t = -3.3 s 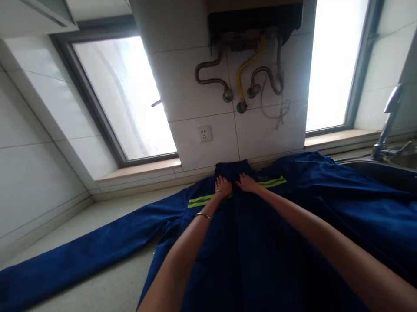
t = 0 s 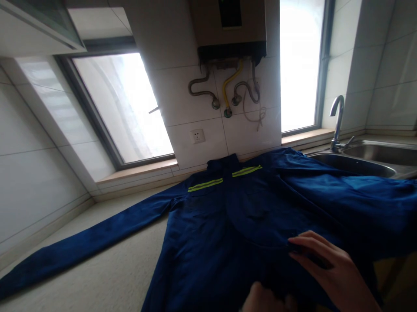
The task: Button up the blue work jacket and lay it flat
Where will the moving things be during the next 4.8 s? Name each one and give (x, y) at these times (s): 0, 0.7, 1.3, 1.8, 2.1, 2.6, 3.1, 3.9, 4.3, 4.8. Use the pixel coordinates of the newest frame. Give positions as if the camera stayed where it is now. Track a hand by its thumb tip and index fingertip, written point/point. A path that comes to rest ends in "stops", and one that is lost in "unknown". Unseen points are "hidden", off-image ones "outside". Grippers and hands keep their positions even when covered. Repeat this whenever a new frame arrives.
left hand: outside (273, 244)/(280, 239) (269, 251)/(277, 251) (270, 253)/(272, 257) (270, 254)/(268, 257) (272, 250)/(277, 246) (272, 241)/(275, 239) (268, 231)/(270, 227) (268, 233)/(273, 232) (273, 264)/(266, 264)
right hand: (295, 256)/(291, 245) (286, 252)/(281, 234) (287, 253)/(274, 255) (280, 242)/(269, 243) (277, 236)/(269, 240) (279, 229)/(276, 230) (272, 225)/(275, 222) (278, 225)/(270, 216) (280, 243)/(278, 235) (293, 232)/(292, 234)

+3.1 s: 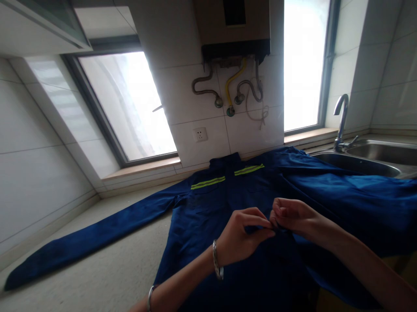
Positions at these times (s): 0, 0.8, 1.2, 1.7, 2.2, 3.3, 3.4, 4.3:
left hand: (276, 235)/(279, 233) (272, 226)/(274, 222) (272, 227)/(277, 227) (277, 257)/(269, 257) (296, 309)/(284, 308) (264, 234)/(265, 238) (264, 232)/(265, 237) (275, 236)/(278, 226)
right hand: (276, 219)/(279, 217) (281, 220)/(273, 211) (283, 237)/(282, 230) (297, 226)/(295, 229) (294, 222)/(293, 223) (279, 308)/(264, 282) (271, 308)/(252, 295) (279, 237)/(278, 230)

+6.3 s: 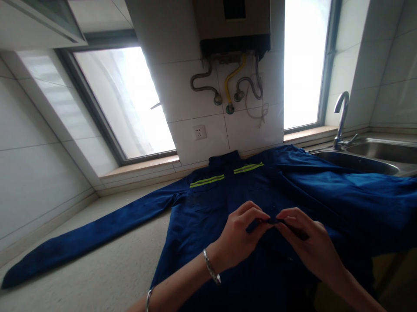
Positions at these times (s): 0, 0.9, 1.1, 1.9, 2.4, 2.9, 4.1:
left hand: (271, 225)/(272, 222) (297, 311)/(287, 290) (289, 311)/(275, 305) (252, 212)/(253, 204) (262, 222)/(266, 220) (260, 226)/(269, 225) (265, 235)/(269, 231)
right hand: (278, 225)/(276, 221) (286, 217)/(286, 216) (287, 216)/(288, 215) (299, 215)/(300, 203) (286, 226)/(281, 220) (283, 226)/(279, 222) (281, 232)/(280, 235)

